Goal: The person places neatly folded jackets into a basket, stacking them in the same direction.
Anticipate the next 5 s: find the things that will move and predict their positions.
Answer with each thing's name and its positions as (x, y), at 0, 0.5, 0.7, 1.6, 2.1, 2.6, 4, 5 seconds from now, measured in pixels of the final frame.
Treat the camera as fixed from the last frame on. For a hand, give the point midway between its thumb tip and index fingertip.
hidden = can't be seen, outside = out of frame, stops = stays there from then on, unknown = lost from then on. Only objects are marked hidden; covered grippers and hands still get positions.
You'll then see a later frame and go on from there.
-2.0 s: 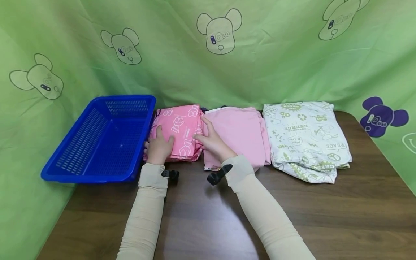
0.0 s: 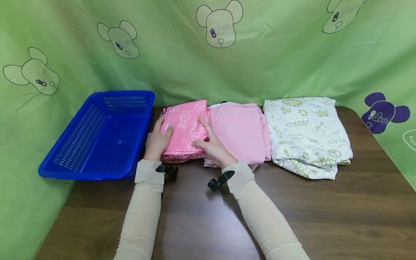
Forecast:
bright pink patterned folded jacket: (183, 130) (186, 123) (189, 118) (183, 112) (165, 113) (137, 112) (105, 125) (103, 141)
left hand: (179, 120) (182, 115) (185, 114) (173, 112) (154, 115) (124, 117) (92, 125) (119, 119)
right hand: (208, 129) (214, 124) (218, 120) (216, 115) (201, 118) (174, 122) (140, 135) (151, 141)

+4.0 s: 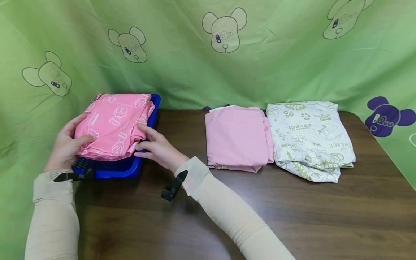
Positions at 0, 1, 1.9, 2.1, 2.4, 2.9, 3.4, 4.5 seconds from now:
bright pink patterned folded jacket: (115, 126) (114, 140) stops
plain light pink folded jacket: (239, 138) (239, 138) (239, 138) (239, 138) (239, 138) (239, 138) (239, 138) (228, 140)
left hand: (102, 126) (128, 120) (180, 118) (187, 114) (194, 112) (202, 116) (213, 126) (216, 135)
right hand: (147, 135) (157, 141) (200, 136) (212, 134) (230, 127) (258, 117) (271, 122) (260, 127)

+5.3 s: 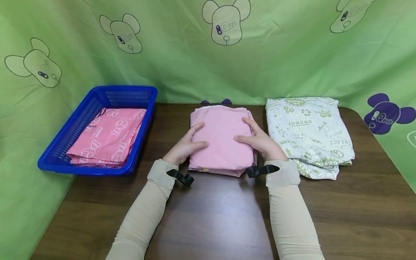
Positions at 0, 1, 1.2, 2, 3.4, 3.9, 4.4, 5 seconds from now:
plain light pink folded jacket: (222, 139) (220, 137) (220, 137) (220, 137) (214, 125) (205, 120) (182, 122) (142, 122)
left hand: (217, 133) (216, 131) (216, 131) (216, 133) (207, 120) (195, 115) (172, 117) (130, 116)
right hand: (250, 127) (248, 129) (247, 129) (247, 129) (245, 120) (239, 118) (220, 118) (185, 119)

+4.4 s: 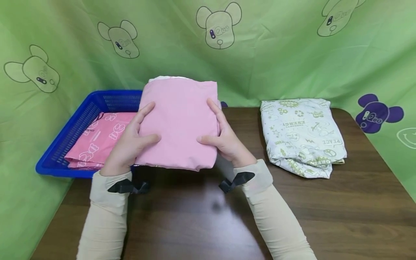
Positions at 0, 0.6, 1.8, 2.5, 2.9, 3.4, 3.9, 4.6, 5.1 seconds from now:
plain light pink folded jacket: (178, 123) (139, 123) (104, 127) (102, 134) stops
left hand: (168, 119) (127, 119) (89, 122) (99, 119) (121, 120) (135, 123) (153, 120) (194, 113) (218, 116)
right hand: (215, 119) (181, 121) (148, 126) (139, 144) (148, 141) (165, 139) (191, 132) (235, 123) (261, 115)

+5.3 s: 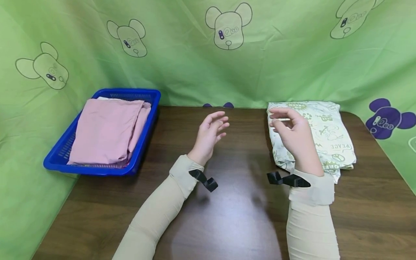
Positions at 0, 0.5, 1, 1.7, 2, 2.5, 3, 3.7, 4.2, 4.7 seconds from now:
white folded jacket with green print: (311, 140) (311, 140) (311, 140) (308, 140) (307, 139) (298, 141) (285, 143) (278, 144) (270, 145) (267, 149)
left hand: (234, 117) (261, 125) (280, 131) (286, 136) (286, 137) (279, 141) (267, 144) (256, 135) (249, 136) (249, 139)
right hand: (284, 115) (319, 115) (339, 125) (347, 138) (349, 138) (340, 138) (329, 136) (317, 134) (309, 134) (302, 137)

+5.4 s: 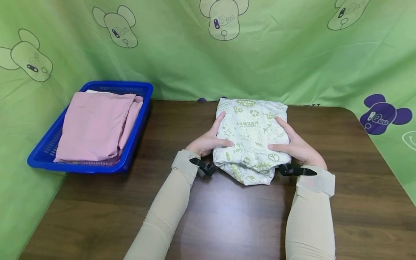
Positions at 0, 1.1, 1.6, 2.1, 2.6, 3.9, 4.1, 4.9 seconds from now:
white folded jacket with green print: (252, 139) (247, 126) (239, 122) (230, 122) (213, 120) (147, 112) (133, 108) (98, 113)
left hand: (240, 127) (233, 117) (223, 114) (214, 112) (196, 110) (124, 99) (110, 97) (76, 102)
right hand: (284, 132) (283, 123) (274, 118) (268, 116) (252, 114) (198, 103) (186, 102) (150, 111)

